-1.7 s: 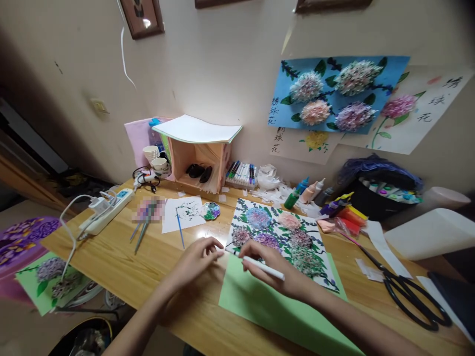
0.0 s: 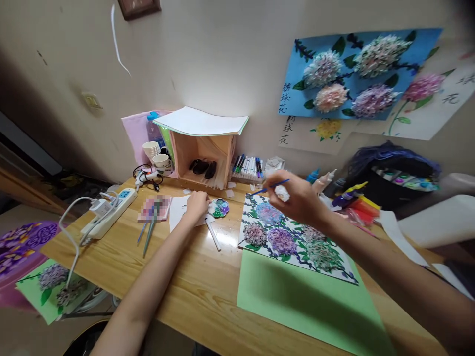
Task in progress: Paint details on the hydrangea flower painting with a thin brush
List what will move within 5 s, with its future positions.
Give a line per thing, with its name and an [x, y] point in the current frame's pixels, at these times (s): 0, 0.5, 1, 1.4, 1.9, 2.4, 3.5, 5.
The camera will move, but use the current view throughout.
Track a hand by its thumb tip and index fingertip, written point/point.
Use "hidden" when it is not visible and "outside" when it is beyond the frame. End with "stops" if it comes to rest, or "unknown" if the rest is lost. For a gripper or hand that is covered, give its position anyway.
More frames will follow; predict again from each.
thin blue paintbrush: [273, 186] [435, 204] [363, 215] [348, 220] [350, 224] [294, 236] [271, 238] [297, 215]
small flower-shaped paint palette: [219, 208] [223, 194] [297, 203] [293, 204] [286, 205] [231, 184] [225, 180] [236, 199]
left hand: [209, 201]/[209, 203] [216, 193]/[214, 196] [288, 196]/[283, 200] [283, 199]/[281, 201] [276, 200]/[275, 200] [224, 183]/[223, 184] [218, 180]/[215, 180] [229, 194]/[229, 196]
right hand: [270, 188]/[266, 189] [427, 202]/[404, 202] [362, 216]/[345, 214] [345, 223]/[332, 220] [341, 228]/[327, 225] [291, 239]/[283, 235] [273, 241]/[266, 240] [296, 216]/[286, 215]

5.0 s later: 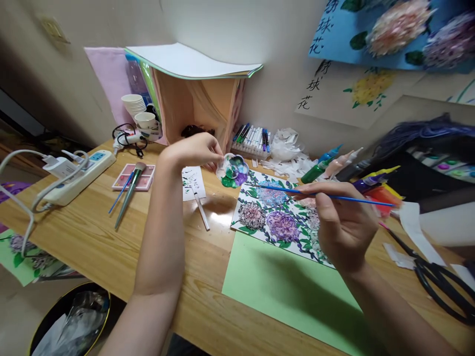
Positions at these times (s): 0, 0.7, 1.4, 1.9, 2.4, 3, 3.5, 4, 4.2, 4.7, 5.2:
thin blue paintbrush: [319, 195] [317, 208] [272, 225] [277, 225] [273, 223] [296, 210] [304, 221] [270, 226] [274, 226] stops
small flower-shaped paint palette: [232, 170] [240, 179] [236, 174] [236, 174] [236, 173] [242, 187] [239, 185] [232, 180] stops
left hand: [223, 163]/[223, 165] [231, 172]/[231, 175] [225, 169]/[227, 169] [225, 169]/[227, 168] [226, 171]/[225, 171] [235, 180]/[235, 182] [233, 180]/[233, 181] [226, 175]/[224, 177] stops
right hand: [318, 196]/[303, 194] [306, 209]/[293, 210] [272, 227]/[263, 228] [273, 226]/[264, 226] [273, 224]/[264, 226] [294, 213]/[283, 208] [293, 221]/[282, 219] [268, 226]/[260, 228] [269, 226]/[261, 228] [265, 229]/[257, 232] [266, 227]/[258, 230]

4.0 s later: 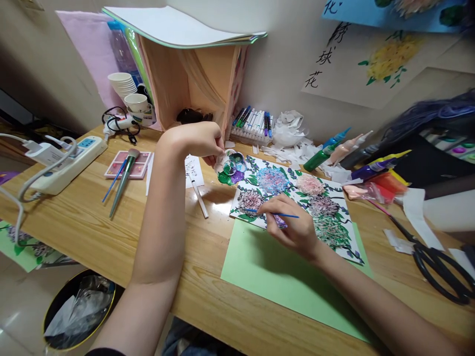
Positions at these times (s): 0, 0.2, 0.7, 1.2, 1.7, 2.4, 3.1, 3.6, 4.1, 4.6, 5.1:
thin blue paintbrush: [270, 214] [274, 213] [271, 218] [273, 217] [328, 190] [325, 194] [472, 242] [427, 236] [416, 235] [419, 238] outside
small flower-shaped paint palette: [230, 166] [230, 166] [230, 166] [230, 167] [247, 172] [264, 172] [325, 164] [349, 177] [347, 179] [351, 180] [360, 190]
left hand: [223, 161]/[221, 163] [222, 160]/[219, 164] [221, 159]/[220, 161] [221, 159]/[220, 161] [238, 162]/[238, 165] [254, 163]/[255, 164] [318, 158]/[303, 157] [341, 170]/[327, 170] [335, 170]/[325, 171] [343, 174]/[328, 172] [351, 182]/[335, 183]
right hand: [268, 213]/[259, 215] [269, 213]/[261, 215] [265, 216]/[257, 220] [265, 215]/[257, 217] [324, 189]/[310, 190] [313, 194]/[303, 195] outside/[464, 240] [419, 235]/[409, 233] [413, 236]/[406, 234] [408, 236]/[403, 235] [467, 257]/[458, 252]

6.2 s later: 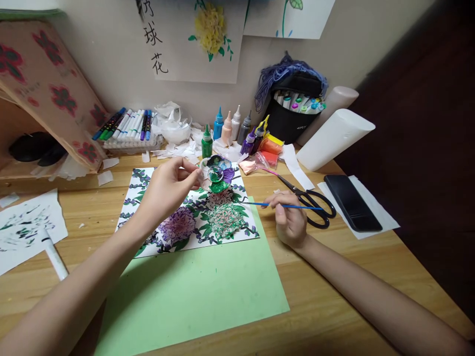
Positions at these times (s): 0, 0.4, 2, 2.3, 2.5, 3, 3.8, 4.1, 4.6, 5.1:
thin blue paintbrush: [282, 206] [281, 206] [287, 207] [297, 224] [282, 222] [287, 205] [285, 205] [282, 204] [286, 204] [288, 232]
small flower-shaped paint palette: [216, 173] [215, 172] [218, 175] [223, 181] [229, 185] [222, 178] [221, 177] [221, 176] [221, 177] [228, 184]
left hand: [206, 171]/[197, 175] [205, 169]/[196, 173] [207, 171]/[198, 175] [212, 177]/[205, 182] [216, 182]/[211, 186] [210, 175]/[203, 179] [210, 174]/[203, 178] [210, 174]/[202, 178] [210, 174]/[202, 178] [216, 182]/[210, 186]
right hand: [276, 207]/[270, 207] [275, 207]/[270, 207] [284, 206]/[278, 207] [287, 222]/[279, 221] [272, 223]/[265, 222] [282, 207]/[276, 207] [279, 206]/[273, 206] [278, 205]/[272, 204] [280, 205]/[274, 204] [280, 234]/[272, 233]

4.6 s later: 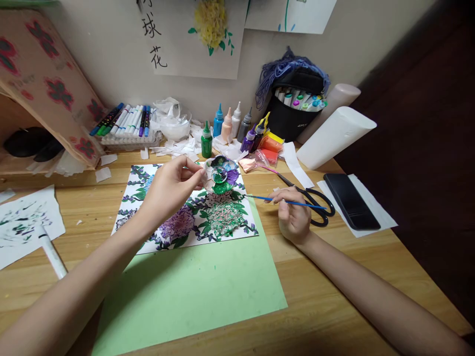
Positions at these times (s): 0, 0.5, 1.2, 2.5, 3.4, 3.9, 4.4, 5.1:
thin blue paintbrush: [286, 202] [287, 230] [290, 201] [285, 200] [284, 189] [244, 162] [286, 156] [268, 173]
small flower-shaped paint palette: [220, 174] [227, 182] [214, 165] hidden [157, 129] [177, 152] [148, 137] [184, 148]
left hand: [209, 171]/[201, 175] [216, 179]/[209, 184] [200, 163]/[193, 167] unknown
right hand: [279, 203]/[273, 202] [279, 232]/[271, 230] [286, 201]/[279, 202] [280, 200]/[273, 202] [286, 191]/[277, 189] [237, 160]/[223, 163] [275, 157]/[260, 154] [266, 170]/[256, 169]

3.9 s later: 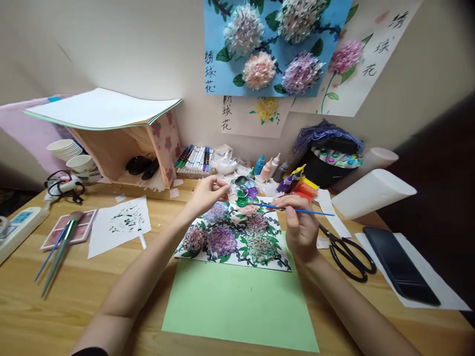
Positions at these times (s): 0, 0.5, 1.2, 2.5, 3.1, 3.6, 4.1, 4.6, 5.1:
thin blue paintbrush: [293, 210] [324, 213] [305, 215] [307, 219] [310, 219] [310, 219] [289, 238] [309, 222] [310, 222]
small flower-shaped paint palette: [241, 191] [226, 180] [244, 187] [247, 193] [246, 193] [248, 197] stops
left hand: [233, 186]/[226, 188] [216, 177]/[210, 179] [237, 184]/[227, 187] [241, 190]/[231, 192] [241, 190]/[231, 192] [241, 193]/[233, 196] [241, 199]/[236, 202] stops
right hand: [288, 207]/[278, 207] [316, 211]/[305, 207] [303, 212]/[294, 209] [302, 215]/[294, 217] [306, 214]/[297, 216] [311, 217]/[301, 217] [284, 237]/[274, 233] [309, 221]/[299, 220] [303, 216]/[295, 219]

